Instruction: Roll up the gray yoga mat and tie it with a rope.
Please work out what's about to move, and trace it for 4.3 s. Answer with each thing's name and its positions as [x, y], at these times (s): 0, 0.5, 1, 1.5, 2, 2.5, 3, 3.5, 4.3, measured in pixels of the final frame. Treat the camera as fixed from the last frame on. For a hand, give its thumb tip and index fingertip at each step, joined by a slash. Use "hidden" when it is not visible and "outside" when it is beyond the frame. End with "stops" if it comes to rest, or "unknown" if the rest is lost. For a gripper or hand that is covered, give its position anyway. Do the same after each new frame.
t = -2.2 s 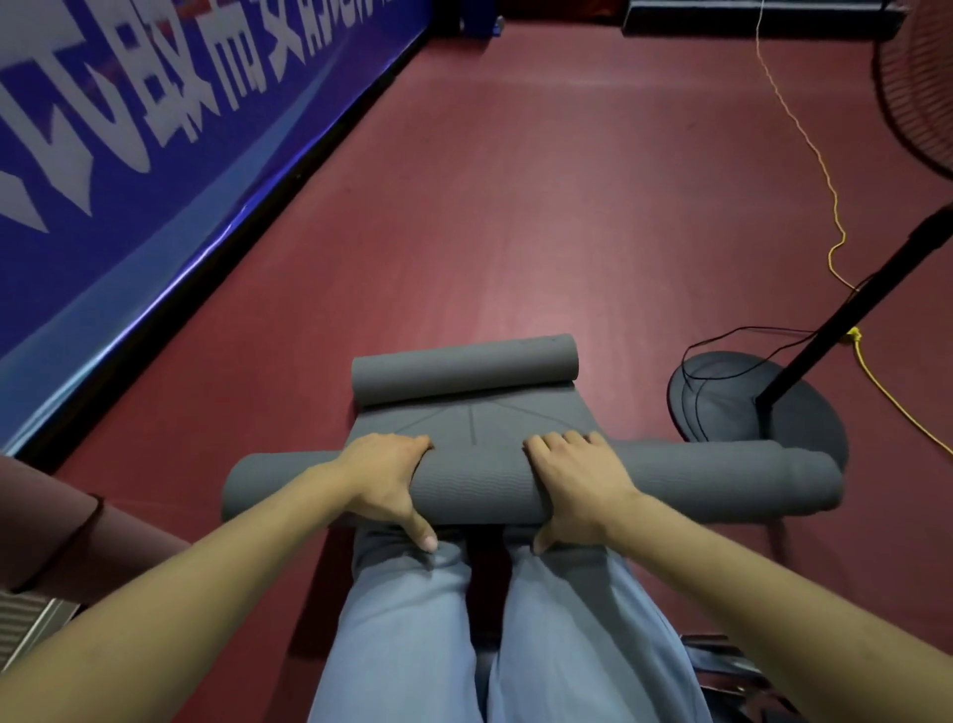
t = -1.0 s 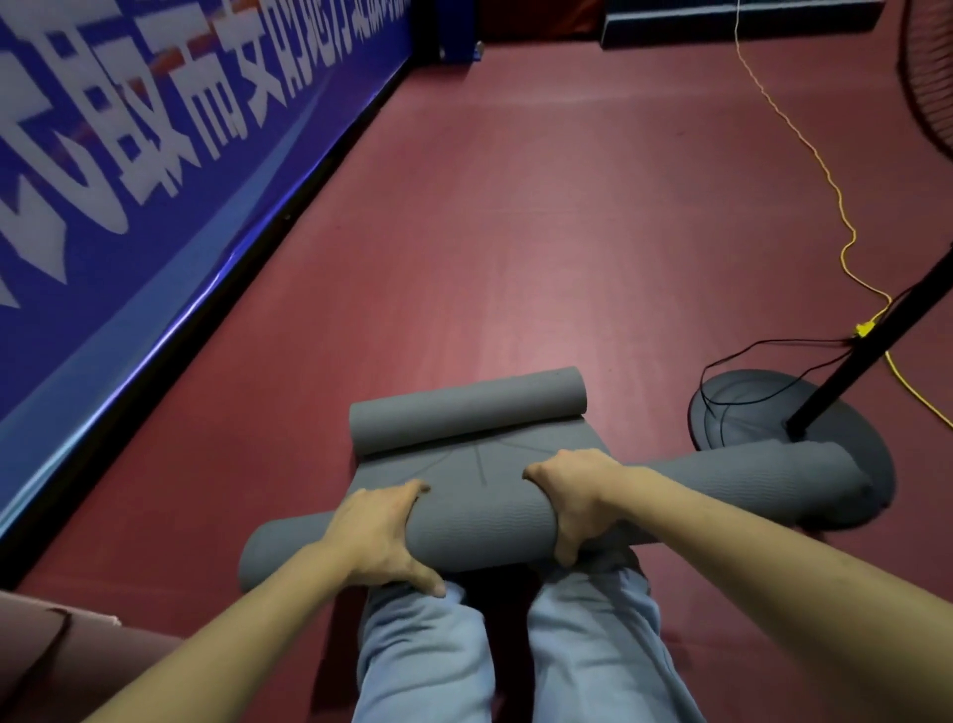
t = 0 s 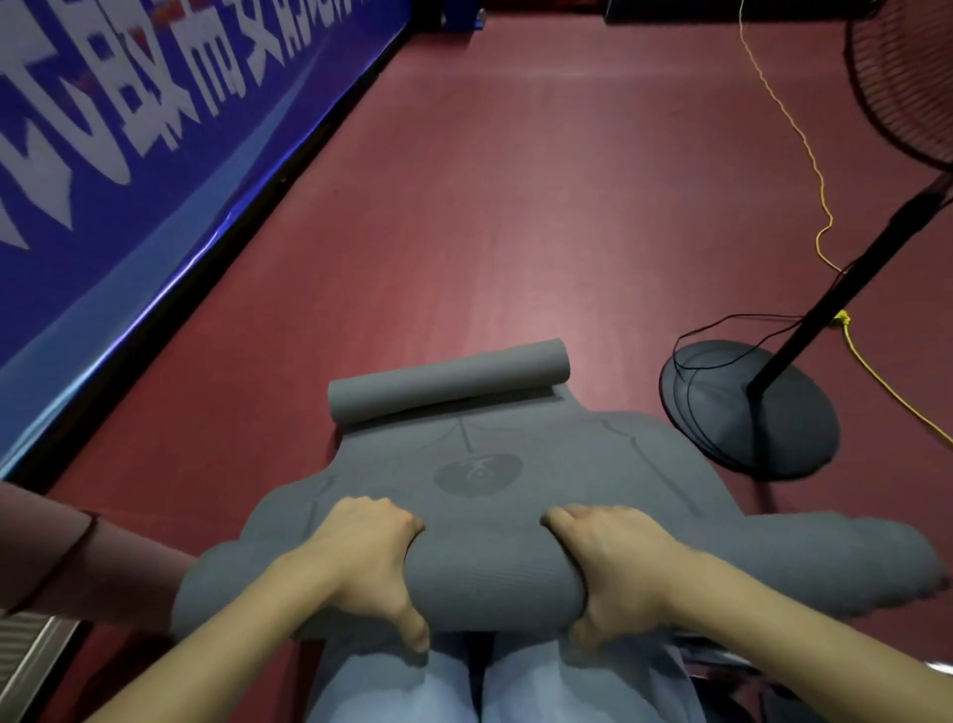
gray yoga mat: [514, 549] [507, 521] [496, 507] [481, 492] [478, 471] [486, 440] [475, 427] [508, 492] [516, 513]
left hand: [426, 642]/[397, 558] [432, 620]/[413, 511] [435, 597]/[426, 475] [418, 561]/[412, 487] [415, 533]/[405, 464] [400, 526]/[398, 420] [413, 481]/[410, 407] [429, 555]/[424, 476] [433, 571]/[443, 459]
right hand: [578, 630]/[561, 543] [570, 594]/[531, 519] [547, 574]/[520, 487] [517, 551]/[511, 477] [505, 538]/[485, 437] [516, 484]/[490, 425] [507, 476]/[480, 395] [557, 544]/[531, 449] [558, 592]/[542, 496]

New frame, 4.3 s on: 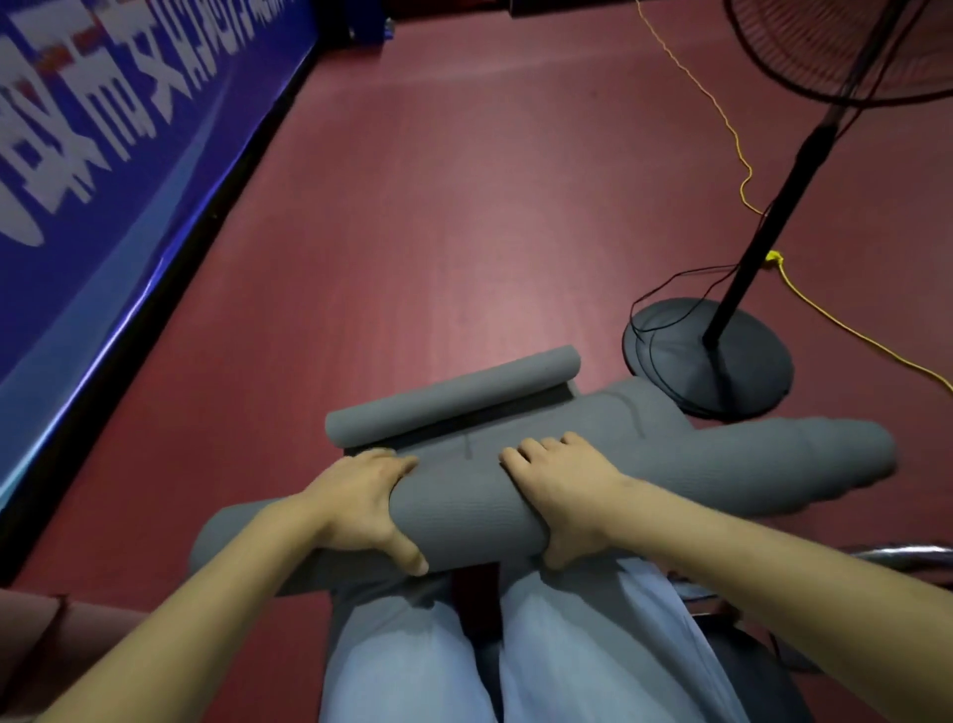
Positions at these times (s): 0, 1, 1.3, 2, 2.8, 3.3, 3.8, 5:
gray yoga mat: [499, 495] [508, 455] [508, 441] [510, 486] [520, 488] [503, 472] [494, 463] [511, 490]
left hand: [425, 567]/[420, 458] [379, 531]/[361, 437] [359, 532]/[355, 442] [386, 600]/[381, 504] [386, 566]/[407, 468] [379, 516]/[370, 452] [401, 570]/[365, 426] [397, 584]/[410, 444]
right hand: [553, 561]/[522, 473] [502, 522]/[475, 433] [496, 505]/[474, 428] [554, 545]/[531, 460] [534, 566]/[496, 449] [513, 549]/[494, 433] [517, 524]/[486, 414] [538, 537]/[507, 437]

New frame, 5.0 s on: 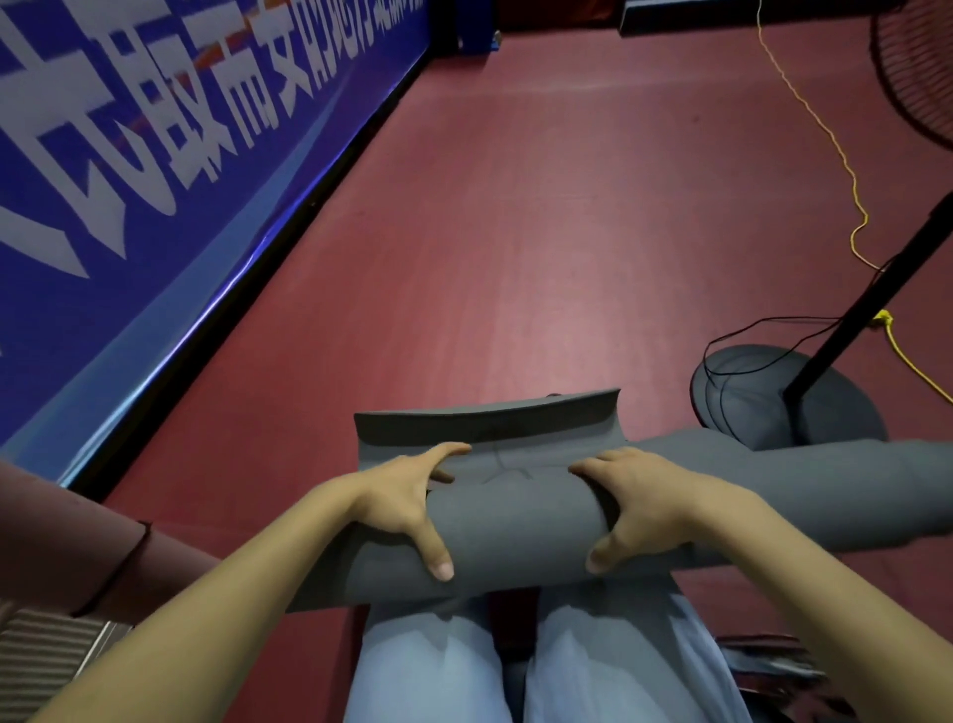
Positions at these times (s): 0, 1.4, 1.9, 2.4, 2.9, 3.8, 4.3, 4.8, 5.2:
gray yoga mat: [566, 516] [555, 472] [565, 515] [555, 540] [565, 501] [558, 468] [563, 495] [566, 551] [569, 512]
left hand: [446, 583]/[471, 450] [461, 546]/[446, 447] [452, 580]/[437, 494] [462, 608]/[454, 549] [470, 518]/[473, 465] [470, 550]/[448, 450] [459, 560]/[458, 468] [457, 625]/[453, 543] [467, 556]/[483, 484]
right hand: [588, 569]/[567, 461] [575, 531]/[554, 425] [604, 580]/[578, 484] [573, 582]/[579, 500] [557, 492]/[576, 455] [551, 536]/[539, 411] [568, 553]/[554, 440] [604, 626]/[590, 529] [577, 549]/[563, 460]

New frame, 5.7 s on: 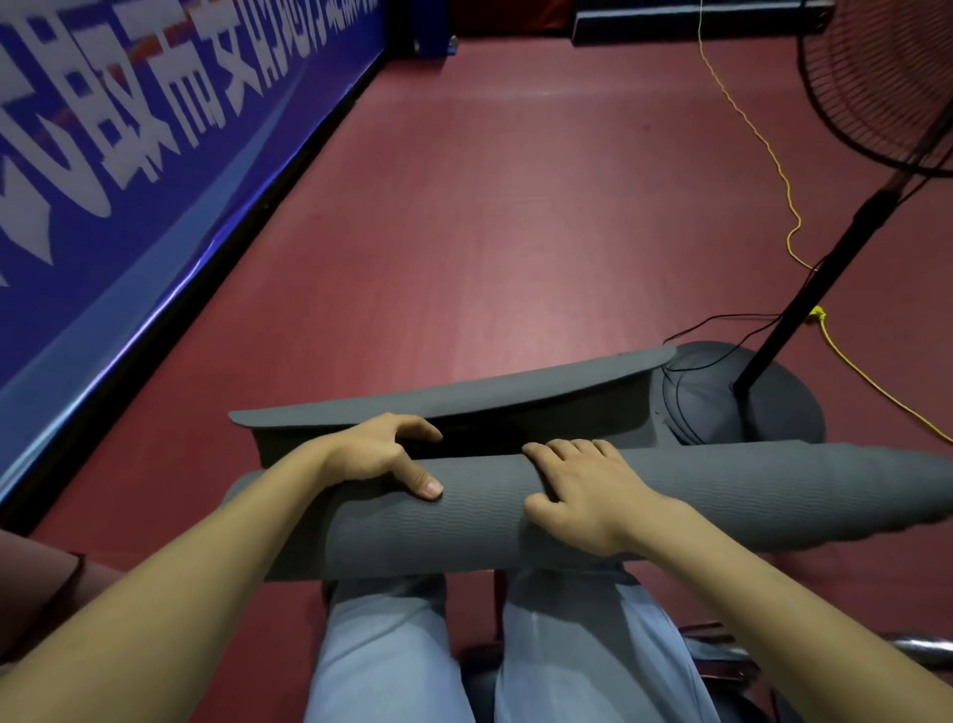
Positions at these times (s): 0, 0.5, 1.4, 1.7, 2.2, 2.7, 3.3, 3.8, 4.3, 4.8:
gray yoga mat: [536, 501] [541, 489] [536, 487] [547, 558] [541, 513] [525, 492] [517, 484] [509, 505] [507, 328] [536, 167]
left hand: [434, 490]/[441, 439] [435, 465]/[438, 429] [431, 554]/[440, 455] [414, 595]/[438, 560] [438, 473]/[433, 467] [431, 433]/[422, 436] [444, 577]/[420, 445] [447, 519]/[424, 500] [436, 447]/[410, 356] [442, 256]/[418, 121]
right hand: [533, 493]/[525, 441] [536, 472]/[529, 432] [525, 431]/[552, 457] [527, 476]/[551, 480] [526, 435]/[556, 468] [529, 431]/[548, 454] [521, 416]/[543, 439] [549, 478]/[592, 519] [448, 408]/[476, 382] [462, 399]/[479, 312]

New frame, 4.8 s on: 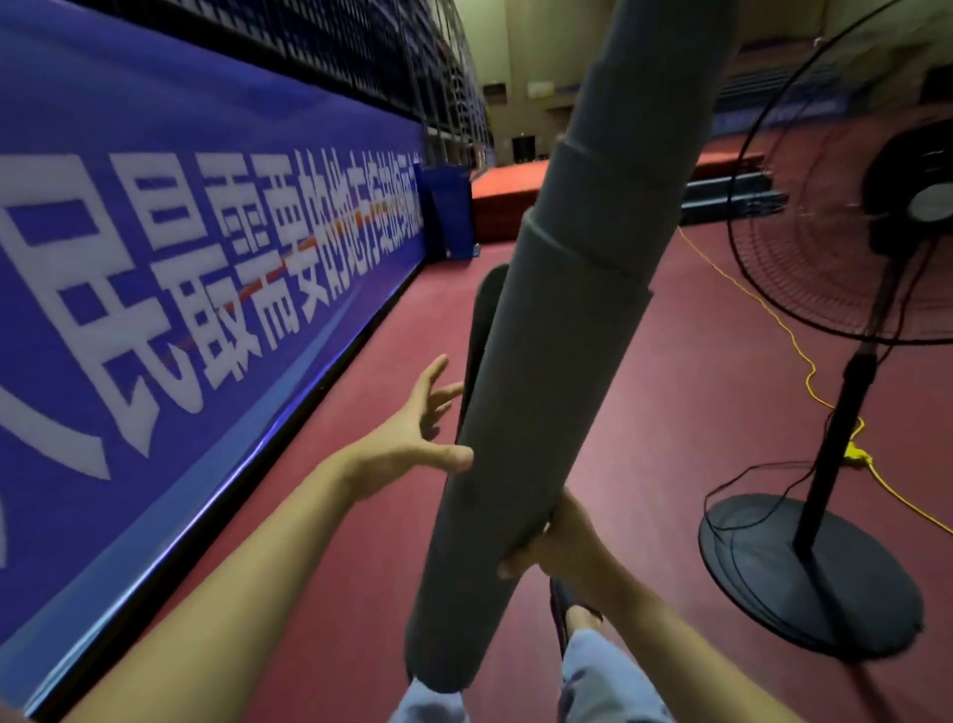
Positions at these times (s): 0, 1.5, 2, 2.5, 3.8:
gray yoga mat: [543, 380] [510, 635] [493, 622] [484, 612] [475, 631]
left hand: [477, 464]/[456, 361] [522, 689]/[483, 558] [532, 674]/[464, 562] [519, 653]/[456, 568] [457, 661]/[459, 673]
right hand: [500, 578]/[510, 494] [474, 552]/[466, 534] [479, 585]/[465, 541] [464, 612]/[494, 616] [411, 626]/[475, 612]

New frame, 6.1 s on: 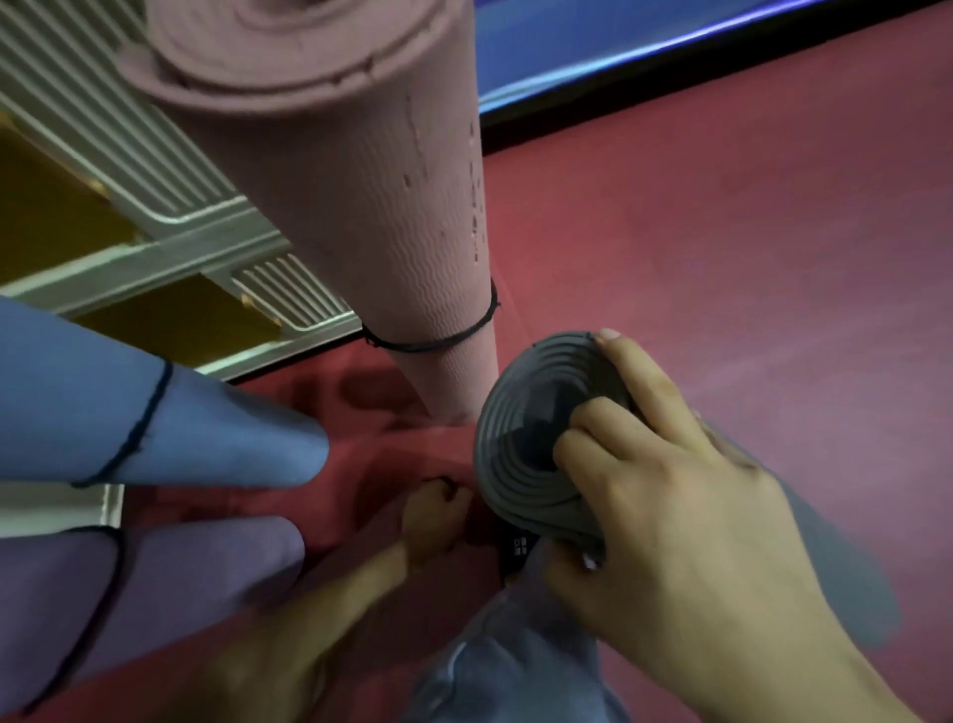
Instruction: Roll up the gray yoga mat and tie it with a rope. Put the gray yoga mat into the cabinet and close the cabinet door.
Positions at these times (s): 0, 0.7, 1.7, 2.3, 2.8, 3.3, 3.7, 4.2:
gray yoga mat: [625, 470] outside outside outside outside outside outside hidden
black rope loop: [450, 486] hidden hidden hidden hidden outside outside hidden

